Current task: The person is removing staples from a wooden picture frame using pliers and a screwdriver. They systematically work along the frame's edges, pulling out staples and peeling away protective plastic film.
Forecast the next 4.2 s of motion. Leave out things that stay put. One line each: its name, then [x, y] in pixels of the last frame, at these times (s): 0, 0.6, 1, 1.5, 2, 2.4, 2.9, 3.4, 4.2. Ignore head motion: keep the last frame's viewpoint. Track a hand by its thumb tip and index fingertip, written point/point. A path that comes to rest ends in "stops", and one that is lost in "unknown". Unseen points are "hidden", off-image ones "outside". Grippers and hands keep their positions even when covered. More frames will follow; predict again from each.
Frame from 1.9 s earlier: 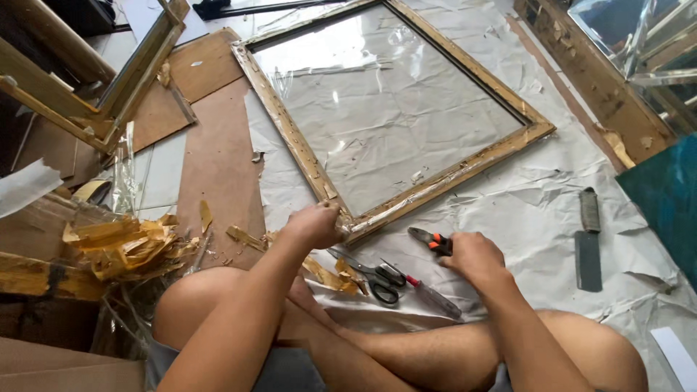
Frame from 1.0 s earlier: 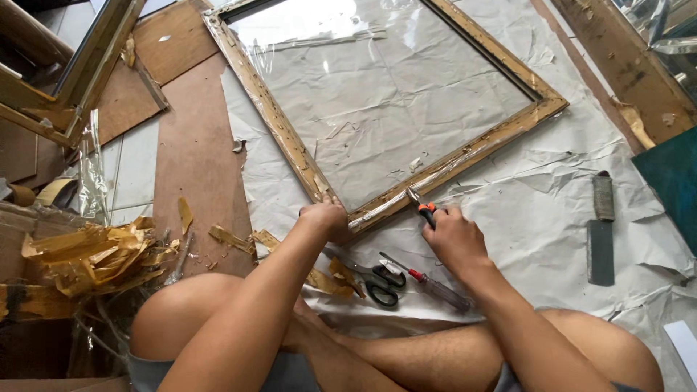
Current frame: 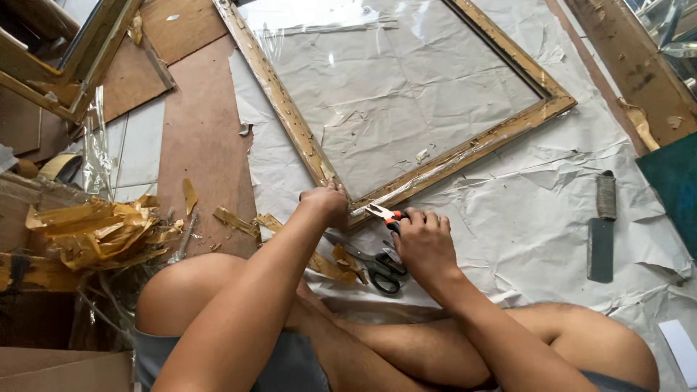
orange and black pliers: [394, 220] [397, 235] [426, 223] [419, 202] [426, 202] [426, 212] [405, 232] [386, 303] [386, 303]
screwdriver with red collar: [433, 274] [433, 274] [433, 274] [433, 274] [433, 274] [433, 274] [433, 274] [411, 255] [419, 264]
left hand: [345, 229]/[341, 188] [331, 217]/[341, 211] [358, 206]/[363, 195] [367, 206]/[369, 198] [368, 202]/[378, 195] [366, 204]/[381, 198] [358, 188]/[365, 186] [369, 210]/[367, 207] [354, 208]/[357, 193]
right hand: [395, 236]/[407, 229] [389, 219]/[400, 239] [428, 236]/[438, 242] [417, 210]/[430, 221] [425, 213]/[435, 210] [417, 206]/[421, 217] [403, 234]/[406, 247] [392, 256]/[392, 250] [382, 211]/[380, 207]

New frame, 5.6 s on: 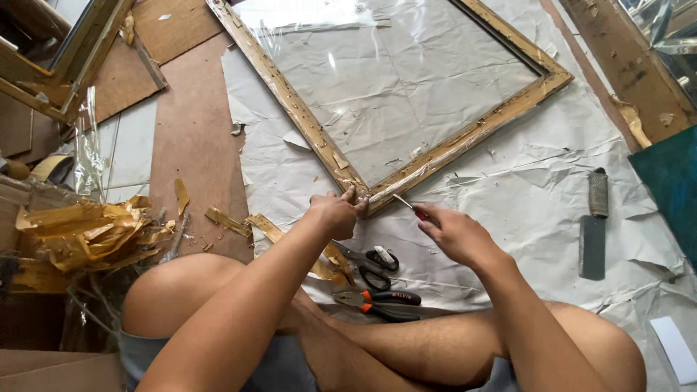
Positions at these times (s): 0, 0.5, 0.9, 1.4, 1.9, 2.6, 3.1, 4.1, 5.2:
wooden picture frame with plastic film: [381, 74] [386, 74] [383, 73] [376, 71] [379, 73] [380, 75] [380, 72] [385, 71] [368, 79]
orange and black pliers: [378, 303] [378, 303] [378, 303] [378, 303] [368, 302] [402, 230] [401, 211] [413, 243] [419, 278]
screwdriver with red collar: [424, 216] [421, 215] [414, 220] [420, 224] [450, 198] stops
left hand: [348, 233]/[364, 204] [345, 228]/[356, 198] [349, 240]/[359, 200] [346, 234]/[359, 199] [349, 220]/[360, 193] [349, 218]/[362, 210] [350, 217]/[360, 208] [362, 274]/[365, 264] [372, 219]/[370, 200]
right hand: [419, 221]/[413, 207] [422, 226]/[413, 211] [411, 221]/[405, 210] [421, 227]/[425, 218] [363, 309]/[381, 309] [395, 227]/[402, 229] [407, 226]/[414, 217] [422, 257]/[423, 246] [424, 202]/[424, 204]

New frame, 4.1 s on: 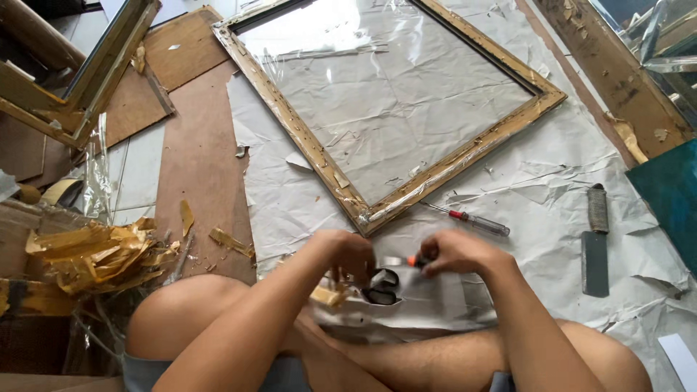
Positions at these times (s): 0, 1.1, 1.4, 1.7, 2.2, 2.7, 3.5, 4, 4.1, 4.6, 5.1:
wooden picture frame with plastic film: [383, 96] [367, 104] [328, 110] [313, 104] [304, 105] [285, 105] [292, 105] stops
orange and black pliers: [415, 261] [421, 298] stops
screwdriver with red collar: [470, 220] [470, 220] [470, 220] [470, 220] [470, 220] [449, 295] [412, 277] [397, 274] [393, 273] [390, 261] [378, 247]
left hand: [364, 294]/[367, 284] [374, 238]/[371, 219] [390, 233]/[384, 217] [384, 228]/[385, 216] [375, 252]/[387, 216] [377, 235]/[379, 200] [409, 230]/[406, 203] [412, 232]/[411, 205] stops
right hand: [423, 276]/[424, 265] [424, 221]/[425, 222] [430, 203]/[428, 193] [429, 215]/[405, 195] [423, 216]/[412, 198] [460, 277]/[467, 278] [450, 262]/[450, 244] [444, 261]/[445, 245] [443, 258]/[445, 241] [444, 254]/[446, 239] [428, 253]/[437, 239]

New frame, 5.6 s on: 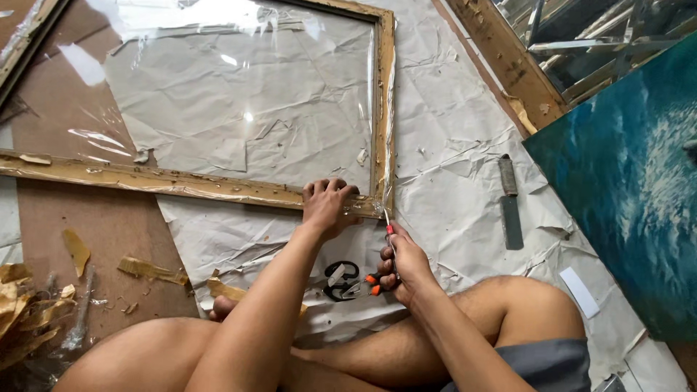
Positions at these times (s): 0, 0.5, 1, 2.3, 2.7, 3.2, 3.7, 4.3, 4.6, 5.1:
wooden picture frame with plastic film: [213, 93] [213, 93] [211, 95] [212, 93] [217, 89] [222, 86] [224, 86] [228, 87] stops
screwdriver with red collar: [391, 240] [399, 241] [400, 239] [420, 229] [405, 232] [400, 225] [403, 229] [453, 202] [475, 210] [475, 210]
left hand: [360, 221]/[356, 194] [359, 220]/[357, 194] [360, 218]/[358, 193] [361, 218]/[358, 193] [362, 217]/[360, 191] [361, 219]/[360, 192] [360, 217]/[360, 189] [356, 226]/[346, 199] [339, 260]/[327, 216] [336, 250]/[324, 204]
right hand: [392, 238]/[390, 222] [397, 236]/[393, 221] [399, 233]/[391, 220] [418, 237]/[415, 216] [405, 238]/[397, 219] [405, 243]/[395, 225] [400, 225]/[394, 220] [442, 206]/[449, 195] [370, 289]/[380, 278] [377, 292]/[383, 281]

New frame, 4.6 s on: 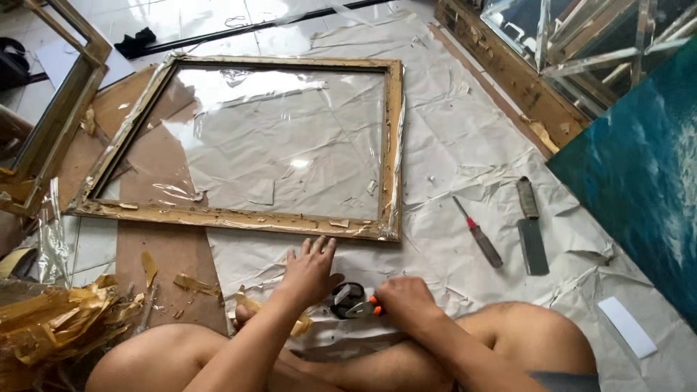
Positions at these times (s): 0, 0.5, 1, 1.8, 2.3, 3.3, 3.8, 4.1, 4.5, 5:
orange and black pliers: [378, 304] [379, 295] [426, 226] [425, 234] [408, 235] [441, 222] [397, 290] stops
right hand: [377, 309]/[387, 299] [381, 311]/[389, 301] [424, 239]/[432, 239] [413, 232]/[418, 243] [416, 241]/[415, 241] [430, 218]/[429, 233] [386, 236]/[388, 221] [393, 239]/[395, 234] [394, 241]/[392, 224] [444, 225]/[442, 218]

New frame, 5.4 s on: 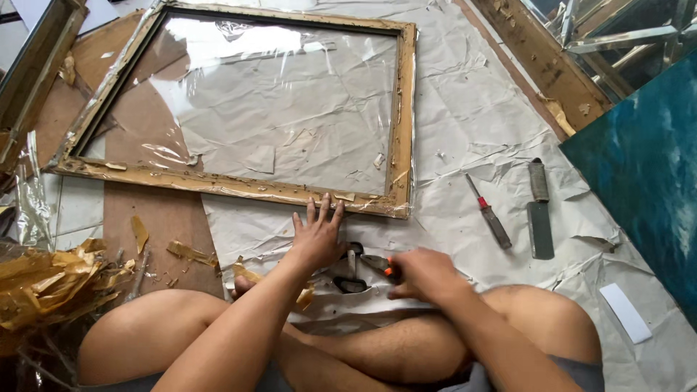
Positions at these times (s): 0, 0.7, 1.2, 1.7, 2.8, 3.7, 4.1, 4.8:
screwdriver with red collar: [490, 215] [462, 202] [420, 225] [408, 231] [410, 230] [408, 237] [413, 226] [335, 183]
left hand: [347, 248]/[341, 204] [365, 247]/[354, 242] [351, 241]/[343, 201] [350, 247]/[343, 202] [355, 244]/[345, 204] [356, 251]/[347, 203] [356, 250]/[347, 203] [346, 204]/[334, 201]
right hand: [391, 293]/[398, 273] [455, 207]/[459, 196] [421, 224]/[416, 214] [410, 229]/[407, 229] [406, 223]/[412, 228] [404, 219]/[394, 233] [413, 206]/[403, 220] [417, 269]/[410, 273]

